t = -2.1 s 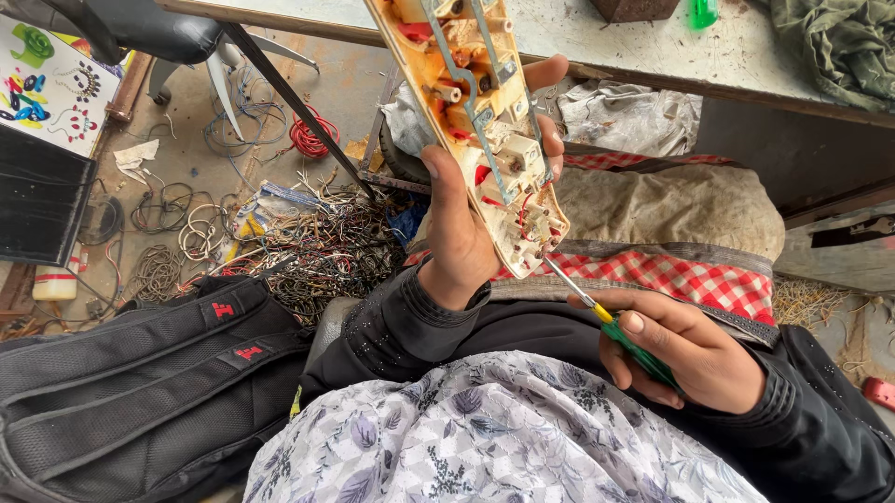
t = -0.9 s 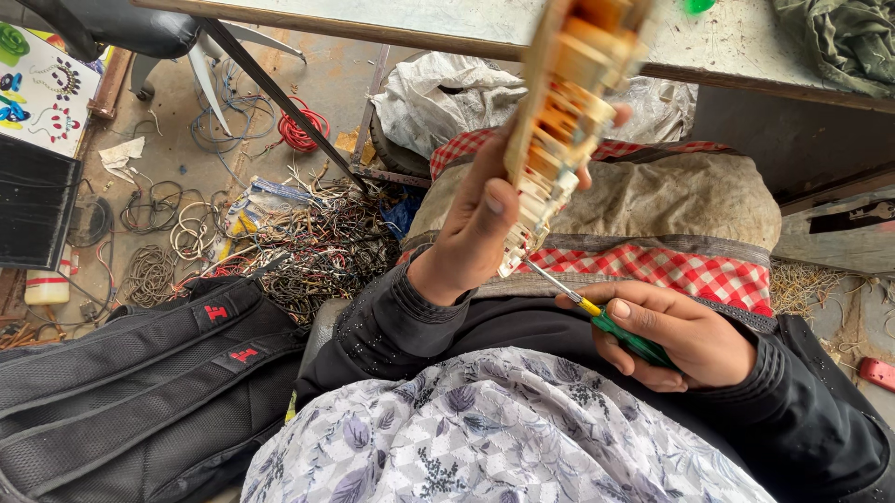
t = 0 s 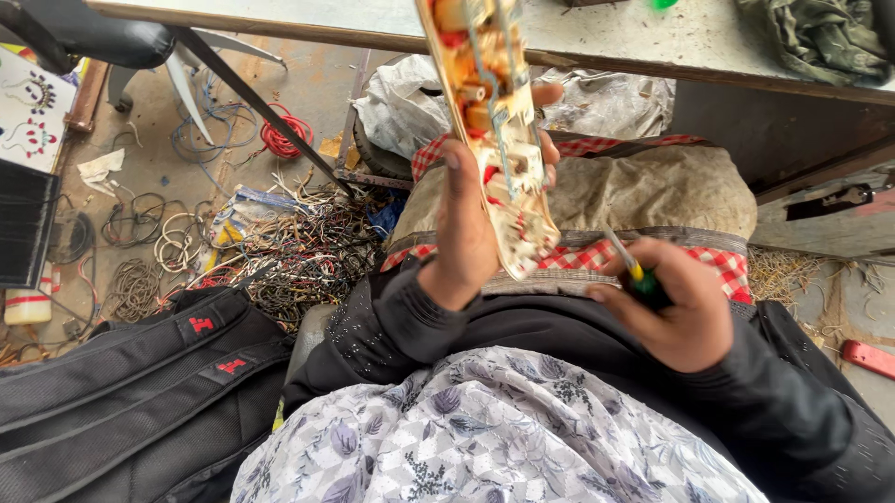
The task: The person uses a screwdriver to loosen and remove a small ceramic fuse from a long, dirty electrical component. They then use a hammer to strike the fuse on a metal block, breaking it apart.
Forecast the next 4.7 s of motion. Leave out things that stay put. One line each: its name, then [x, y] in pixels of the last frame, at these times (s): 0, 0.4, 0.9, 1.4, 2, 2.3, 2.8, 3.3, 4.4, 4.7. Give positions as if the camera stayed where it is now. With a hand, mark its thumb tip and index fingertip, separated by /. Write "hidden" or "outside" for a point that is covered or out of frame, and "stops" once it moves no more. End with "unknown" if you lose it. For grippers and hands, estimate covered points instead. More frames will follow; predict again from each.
long dirty cream power strip panel: [492, 123] [525, 108] [544, 105] [563, 118] [604, 89] [582, 92] [627, 144] [557, 92] [634, 69] [610, 68]
green screwdriver with yellow collar: [636, 272] [600, 293] [592, 300] [587, 311] [625, 281] [617, 245] [646, 222] [639, 254] [593, 270] [569, 247]
left hand: [451, 146]/[525, 100] [488, 146]/[577, 134] [498, 147]/[567, 125] [524, 150]/[593, 133] [533, 160]/[578, 117] [521, 141]/[600, 138] [535, 143]/[621, 178] [487, 120]/[582, 111] [556, 190]/[564, 108] [551, 185]/[554, 107]
right hand: [597, 292]/[614, 271] [596, 297]/[588, 265] [595, 306]/[586, 273] [595, 323]/[583, 283] [609, 291]/[605, 250] [596, 265]/[606, 202] [629, 240]/[637, 201] [638, 287]/[634, 220] [614, 302]/[586, 249] [617, 293]/[587, 247]

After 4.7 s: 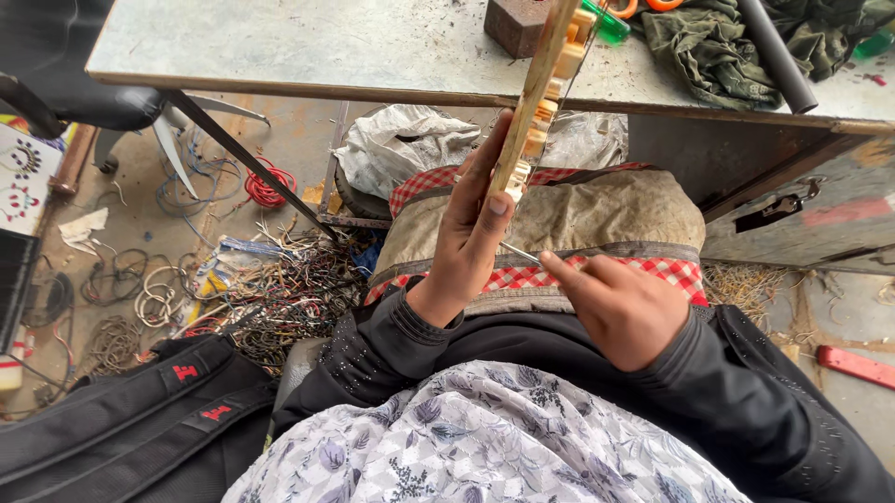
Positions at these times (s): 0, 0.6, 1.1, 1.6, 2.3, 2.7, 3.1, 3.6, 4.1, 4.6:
long dirty cream power strip panel: [543, 105] [472, 99] [538, 125] [539, 130] [545, 134] [547, 131] [575, 126] [503, 111] [467, 115] [509, 118]
green screwdriver with yellow collar: [531, 258] [583, 261] [579, 311] [570, 324] [572, 330] [585, 321] [577, 319] [588, 270] [572, 285] [568, 289]
left hand: [503, 202]/[502, 138] [461, 184]/[494, 142] [502, 196]/[550, 173] [497, 194]/[556, 180] [500, 192]/[564, 188] [509, 200]/[558, 177] [521, 198]/[597, 209] [466, 174]/[524, 149] [430, 163]/[488, 129] [466, 190]/[504, 144]
right hand: [577, 298]/[547, 257] [587, 269]/[594, 246] [565, 304]/[558, 278] [559, 312]/[553, 281] [568, 310]/[553, 280] [565, 304]/[562, 279] [564, 297]/[559, 271] [579, 290]/[580, 251] [587, 298]/[557, 269] [592, 291]/[556, 277]

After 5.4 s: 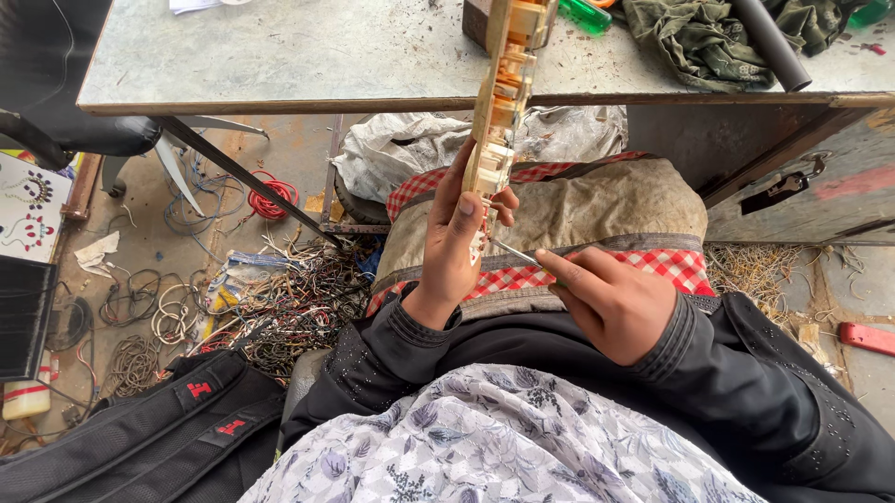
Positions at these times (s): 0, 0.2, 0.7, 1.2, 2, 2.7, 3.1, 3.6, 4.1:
long dirty cream power strip panel: [503, 109] [519, 111] [520, 121] [554, 117] [462, 125] [541, 146] [545, 147] [547, 128] [525, 122]
green screwdriver with yellow collar: [531, 260] [534, 257] [572, 281] [558, 296] [571, 270] [557, 312] [556, 312] [555, 309] [570, 275]
left hand: [469, 199]/[479, 136] [479, 200]/[489, 140] [481, 194]/[546, 176] [509, 208]/[561, 196] [439, 190]/[493, 148] [509, 219]/[537, 172] [516, 227]/[533, 169] [519, 226]/[534, 166] [515, 232]/[519, 171]
right hand: [566, 294]/[542, 255] [570, 284]/[542, 248] [556, 288]/[562, 263] [567, 306]/[558, 274] [579, 297]/[577, 259] [563, 300]/[559, 265] [559, 302]/[556, 266] [568, 309]/[558, 263] [560, 285]/[563, 260]

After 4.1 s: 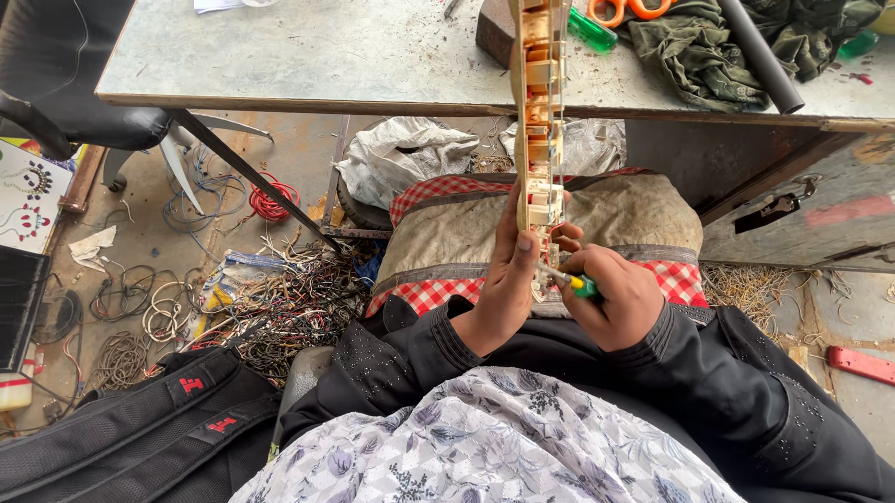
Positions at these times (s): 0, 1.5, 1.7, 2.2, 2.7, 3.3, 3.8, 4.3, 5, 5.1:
long dirty cream power strip panel: [540, 133] [465, 135] [479, 135] [576, 121] [527, 126] [498, 128] [550, 139] [548, 142] [520, 142] [491, 134]
green screwdriver with yellow collar: [575, 282] [561, 288] [559, 288] [550, 268] [566, 265] [574, 265] [589, 301] [570, 318] [594, 305] [604, 286]
left hand: [526, 237]/[531, 179] [438, 197]/[479, 153] [452, 203]/[478, 145] [523, 227]/[521, 161] [493, 213]/[495, 154] [475, 211]/[479, 153] [516, 233]/[529, 179] [516, 230]/[533, 180] [491, 211]/[524, 173] [466, 201]/[509, 167]
right hand: [564, 292]/[568, 268] [585, 303]/[558, 276] [579, 308]/[555, 278] [591, 298]/[559, 263] [589, 286]/[567, 258] [595, 276]/[572, 254] [564, 290]/[569, 271] [559, 294]/[557, 273] [576, 289]/[577, 272] [576, 280]/[582, 268]

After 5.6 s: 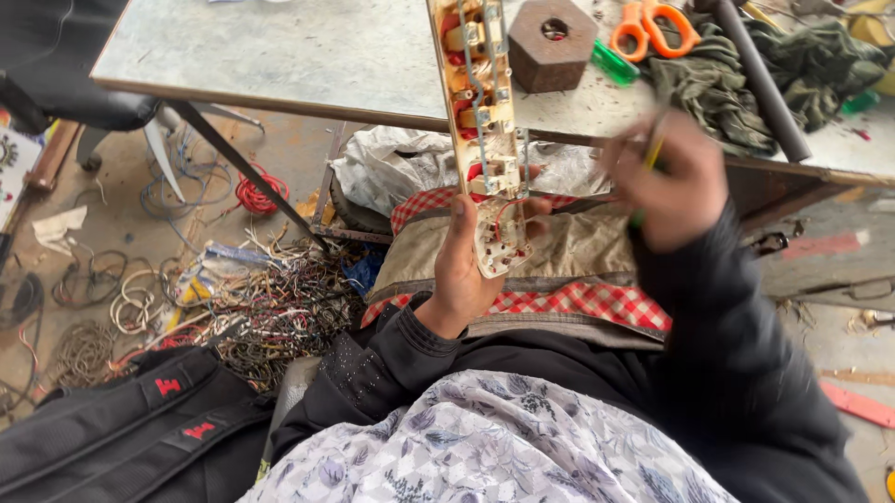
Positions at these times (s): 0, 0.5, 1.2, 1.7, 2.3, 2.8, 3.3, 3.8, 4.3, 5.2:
long dirty cream power strip panel: [484, 126] [510, 135] [496, 137] [472, 134] [500, 138] [565, 130] [553, 124] [550, 123] [525, 124] [521, 128]
green screwdriver with yellow collar: [650, 161] [537, 320] [555, 318] [554, 312] [554, 302] [524, 278] [535, 277] [553, 283] [559, 282] [572, 272]
left hand: [457, 198]/[516, 164] [483, 212]/[519, 175] [456, 194]/[530, 170] [434, 196]/[510, 165] [464, 216]/[502, 159] [507, 225]/[512, 160] [500, 222]/[502, 154] [503, 221]/[501, 158] [493, 220]/[491, 154] [492, 209]/[492, 152]
right hand: [622, 162]/[620, 133] [531, 295]/[519, 269] [539, 312]/[519, 261] [570, 340]/[541, 296] [573, 319]/[539, 288] [563, 317]/[533, 271] [571, 302]/[549, 264] [572, 306]/[551, 266] [574, 299]/[564, 268] [585, 292]/[591, 255]

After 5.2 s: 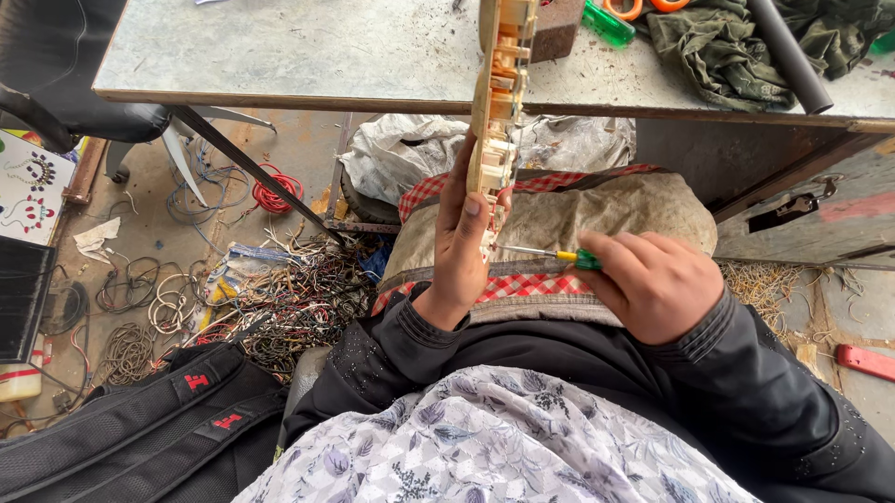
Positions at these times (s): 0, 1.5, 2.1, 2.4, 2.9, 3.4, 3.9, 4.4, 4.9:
long dirty cream power strip panel: [499, 112] [544, 125] [540, 127] [536, 126] [530, 127] [536, 126] [443, 149] [463, 139] [466, 136]
green screwdriver with yellow collar: [565, 256] [560, 325] [566, 321] [568, 319] [568, 322] [581, 305] [554, 288] [551, 297] [538, 265]
left hand: [475, 197]/[474, 138] [514, 224]/[526, 169] [512, 222]/[522, 167] [514, 223]/[521, 168] [509, 223]/[511, 170] [514, 221]/[523, 163] [423, 199]/[451, 143] [447, 197]/[477, 154] [452, 195]/[483, 157]
right hand: [580, 275]/[584, 237] [549, 298]/[544, 270] [553, 287]/[549, 266] [551, 289]/[548, 265] [560, 300]/[541, 279] [556, 279]/[563, 257] [557, 301]/[535, 285] [555, 308]/[532, 288] [528, 288]/[518, 277]

